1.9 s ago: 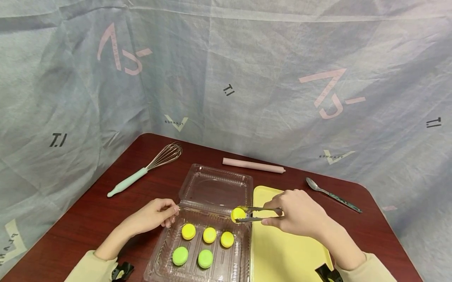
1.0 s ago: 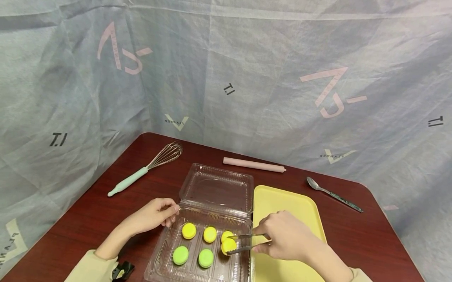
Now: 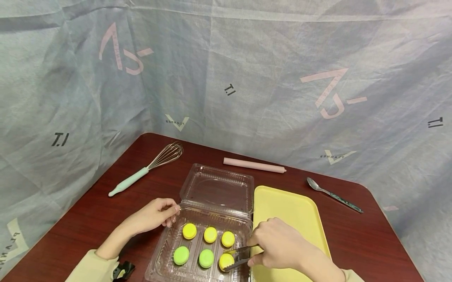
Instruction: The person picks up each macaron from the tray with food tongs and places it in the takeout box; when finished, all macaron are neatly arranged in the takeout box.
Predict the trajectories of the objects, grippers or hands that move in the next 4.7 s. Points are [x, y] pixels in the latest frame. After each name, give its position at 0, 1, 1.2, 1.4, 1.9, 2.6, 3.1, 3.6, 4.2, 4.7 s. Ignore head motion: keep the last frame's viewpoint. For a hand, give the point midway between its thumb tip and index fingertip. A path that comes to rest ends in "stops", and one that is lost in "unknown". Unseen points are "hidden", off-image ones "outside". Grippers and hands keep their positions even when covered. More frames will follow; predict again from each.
metal food tongs: [254, 254] [255, 254] [255, 254] [256, 252] [266, 243] [294, 220] [312, 209] [326, 211] [337, 217] [343, 226]
right hand: [255, 262] [251, 261] [251, 260] [251, 257] [260, 246] [288, 223] [307, 211] [321, 209] [334, 216] [342, 221]

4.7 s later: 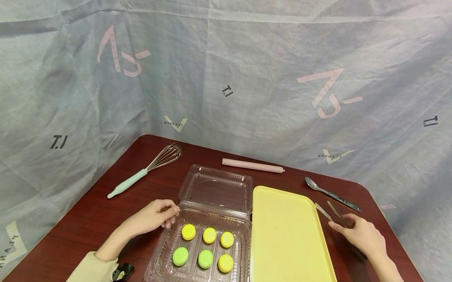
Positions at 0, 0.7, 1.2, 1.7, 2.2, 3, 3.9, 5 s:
metal food tongs: [340, 224] [343, 227] [344, 228] [351, 234] stops
left hand: [181, 213] [181, 213] [181, 213] [180, 213] [179, 212] [178, 205] [179, 190] [188, 186]
right hand: [340, 220] [341, 225] [343, 225] [346, 220] [330, 205] [289, 199] [267, 197] [254, 197]

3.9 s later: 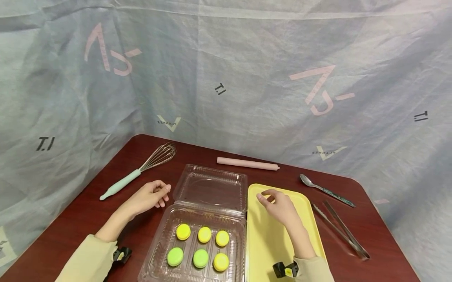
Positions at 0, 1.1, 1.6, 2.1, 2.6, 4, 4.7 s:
clear plastic takeout box: [201, 232] [201, 232] [202, 232] [202, 230] [203, 225] [207, 218] [206, 228]
left hand: [173, 190] [182, 186] [182, 186] [182, 182] [182, 176] [173, 184] [169, 202]
right hand: [262, 195] [249, 195] [249, 195] [250, 192] [252, 187] [257, 196] [256, 214]

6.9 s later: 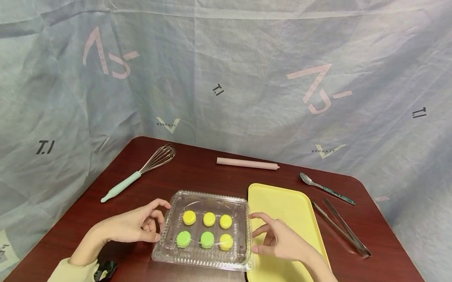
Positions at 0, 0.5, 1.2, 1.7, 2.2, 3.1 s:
yellow macaron: [226, 242] [226, 242] [226, 242] [226, 242] [226, 242] [226, 232]
left hand: [169, 223] [168, 230] [163, 244] [161, 253] [159, 258] [163, 248]
right hand: [252, 232] [251, 239] [252, 252] [257, 261] [257, 265] [251, 257]

